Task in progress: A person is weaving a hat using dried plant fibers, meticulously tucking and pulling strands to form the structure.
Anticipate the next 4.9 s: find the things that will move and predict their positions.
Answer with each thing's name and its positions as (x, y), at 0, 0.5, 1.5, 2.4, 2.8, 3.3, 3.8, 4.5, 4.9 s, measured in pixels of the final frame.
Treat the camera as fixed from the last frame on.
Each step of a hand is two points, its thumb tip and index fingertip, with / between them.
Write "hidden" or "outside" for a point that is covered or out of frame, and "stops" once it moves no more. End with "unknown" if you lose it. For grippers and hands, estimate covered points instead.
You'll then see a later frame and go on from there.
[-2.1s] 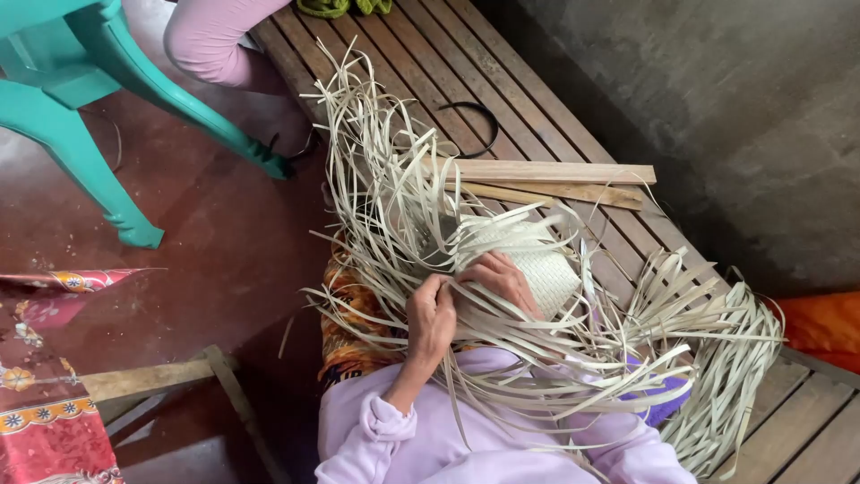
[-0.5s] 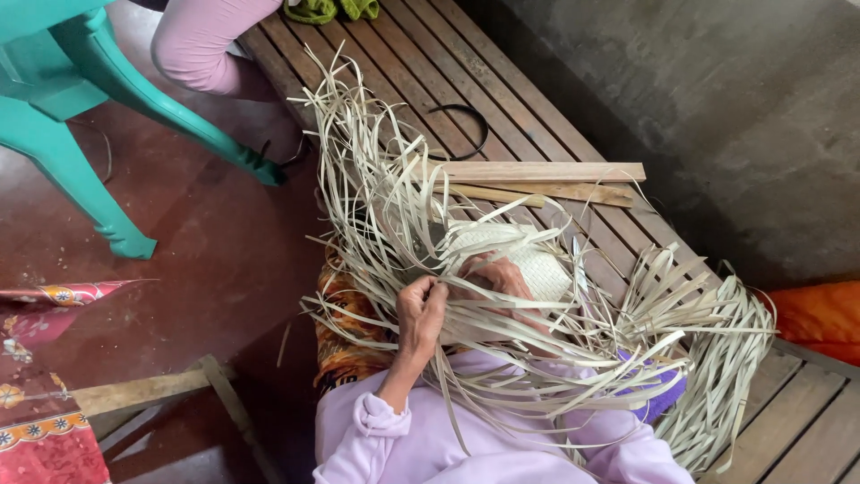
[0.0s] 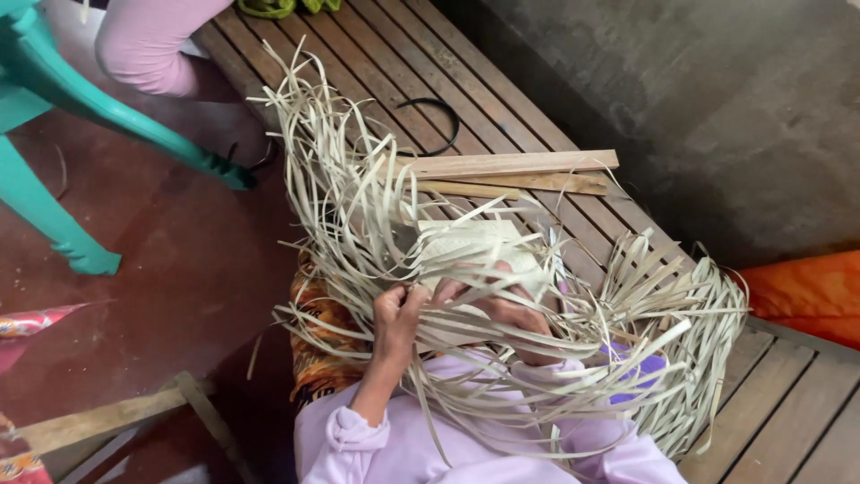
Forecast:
partly woven straw hat with loose fiber strands: (454, 262) (454, 256) (452, 251) (456, 246) (460, 249) (470, 248) stops
left hand: (426, 288)/(427, 302) (428, 280)/(421, 286) (424, 289)/(429, 306) (418, 280)/(419, 278) (416, 285)/(420, 281) (429, 266)/(422, 293) (424, 277)/(429, 269) (375, 337)/(386, 312) (377, 323)/(347, 282)
right hand: (460, 304)/(445, 303) (425, 284)/(425, 277) (428, 280)/(428, 275) (417, 274)/(416, 264) (430, 279)/(436, 276) (551, 258)/(542, 266) (468, 316)/(443, 261) (448, 309)/(447, 309) (447, 306)/(443, 305)

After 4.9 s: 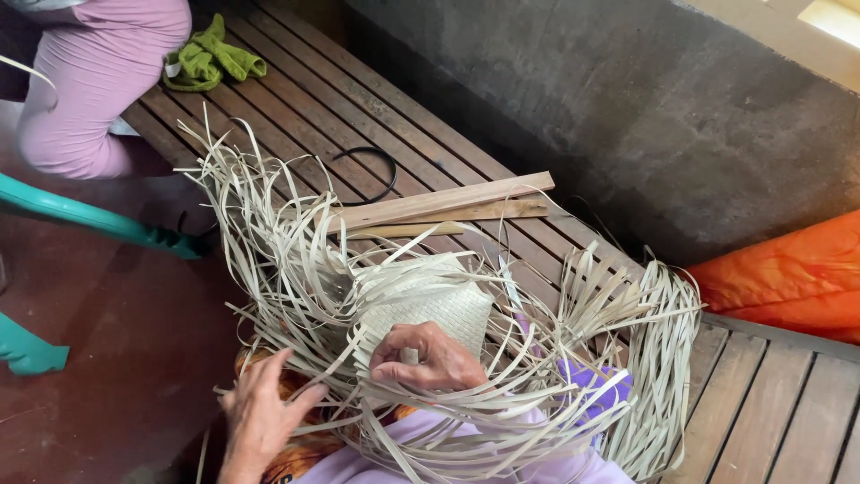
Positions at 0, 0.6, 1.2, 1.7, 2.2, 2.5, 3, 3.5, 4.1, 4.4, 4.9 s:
partly woven straw hat with loose fiber strands: (398, 312) (401, 311) (407, 301) (413, 293) (412, 293) (413, 290) (413, 289) (417, 286) stops
left hand: (324, 390)/(290, 351) (362, 335)/(369, 343) (367, 336)/(372, 334) (372, 330)/(376, 325) (375, 333)/(374, 326) (379, 327)/(376, 321) (377, 327)/(372, 322) (381, 326)/(367, 324) (384, 309)/(383, 309) (383, 316)/(382, 319) (383, 314)/(380, 317)
right hand: (374, 372)/(374, 370) (432, 342)/(428, 338) (569, 293)/(581, 282) (563, 300)/(580, 284) (563, 303)/(579, 287) stops

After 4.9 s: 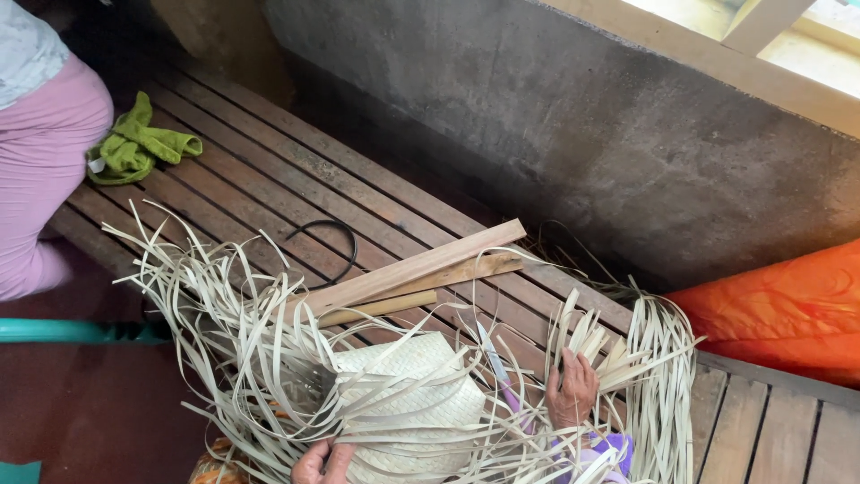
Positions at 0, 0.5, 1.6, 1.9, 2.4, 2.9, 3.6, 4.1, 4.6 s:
partly woven straw hat with loose fiber strands: (386, 398) (372, 388) (292, 468) (292, 468) (345, 376) (345, 390) (338, 454) outside (346, 476)
left hand: (353, 436)/(351, 436) (344, 401)/(351, 408) outside outside (319, 391)/(315, 403) (322, 430)/(328, 432) outside outside outside
right hand: (557, 367)/(564, 348) (557, 361)/(563, 345) outside/(547, 465) outside/(614, 476) (686, 433)/(684, 415) (399, 346)/(391, 342) outside outside outside

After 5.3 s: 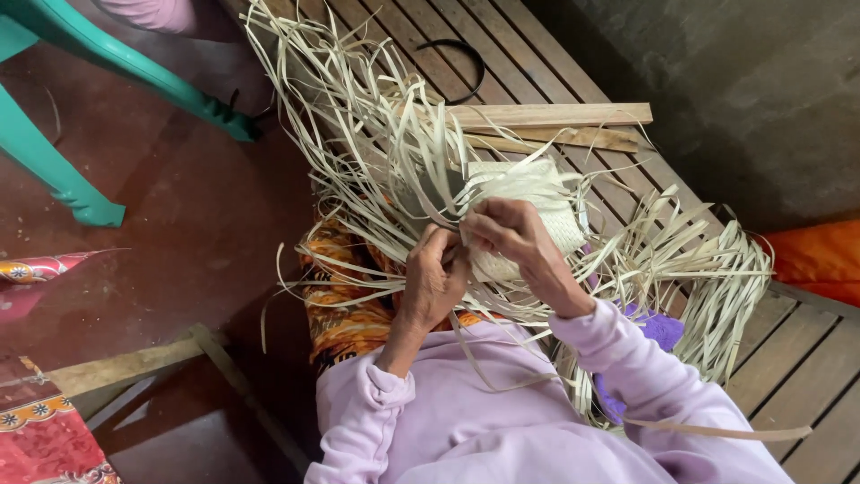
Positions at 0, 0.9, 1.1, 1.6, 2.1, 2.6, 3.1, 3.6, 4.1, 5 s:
partly woven straw hat with loose fiber strands: (494, 215) (485, 211) (484, 212) (482, 205) (487, 210) (488, 212) (484, 206) (495, 200) (495, 193) (499, 186)
left hand: (464, 249)/(463, 248) (454, 232)/(455, 249) (459, 234)/(455, 245) (459, 234)/(450, 254) (459, 235)/(459, 258) (462, 230)/(461, 245) (460, 235)/(456, 251) (453, 228)/(447, 244) (458, 216)/(462, 230) (454, 215)/(453, 227)
right hand: (466, 218)/(462, 231) (466, 230)/(489, 230) (473, 239)/(492, 242) (465, 233)/(480, 245) (486, 264)/(497, 272) (468, 235)/(468, 251) (501, 171)/(501, 187) (634, 55)/(660, 20) (472, 228)/(474, 230) (466, 211)/(465, 205)

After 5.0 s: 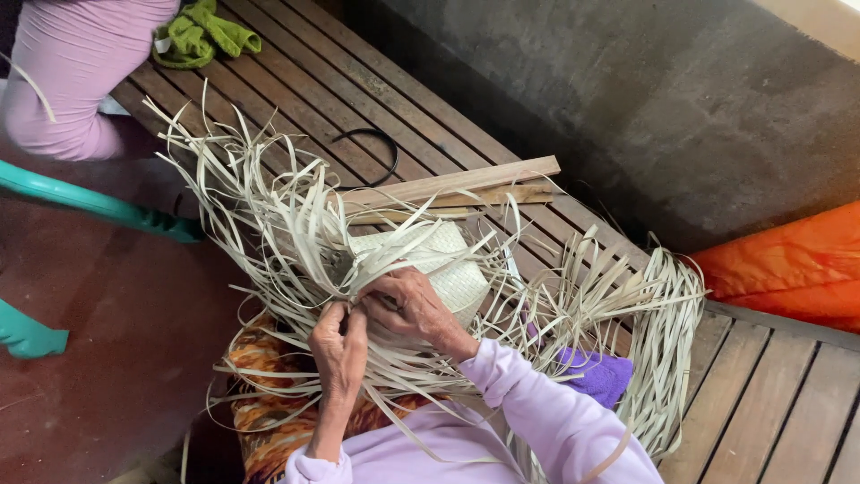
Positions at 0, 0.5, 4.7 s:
right hand: (360, 305)/(360, 298) (362, 297)/(357, 295) (563, 315)/(569, 290)

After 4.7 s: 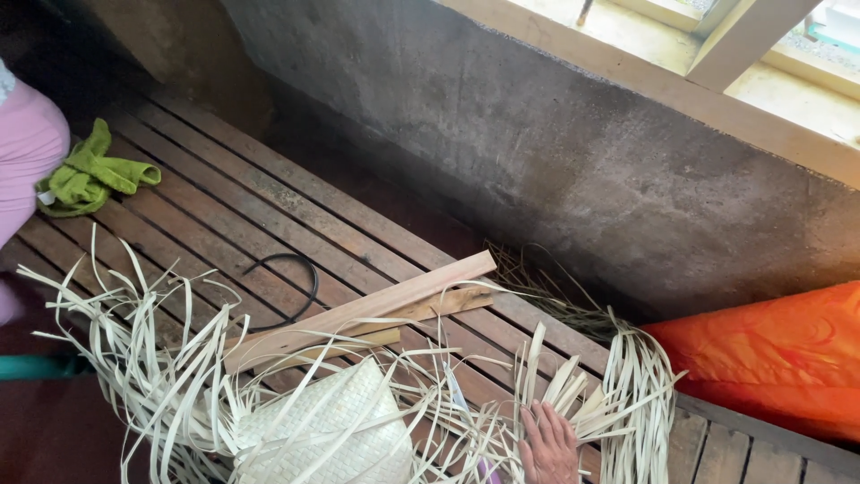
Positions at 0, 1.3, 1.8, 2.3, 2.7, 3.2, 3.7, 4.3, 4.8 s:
partly woven straw hat with loose fiber strands: hidden hidden hidden (323, 449) (319, 465) outside outside outside outside
right hand: (521, 441)/(525, 409) (521, 441)/(524, 409) (524, 440)/(526, 408) (526, 439)/(527, 409) (524, 432)/(528, 404) (502, 423)/(503, 399) outside outside outside

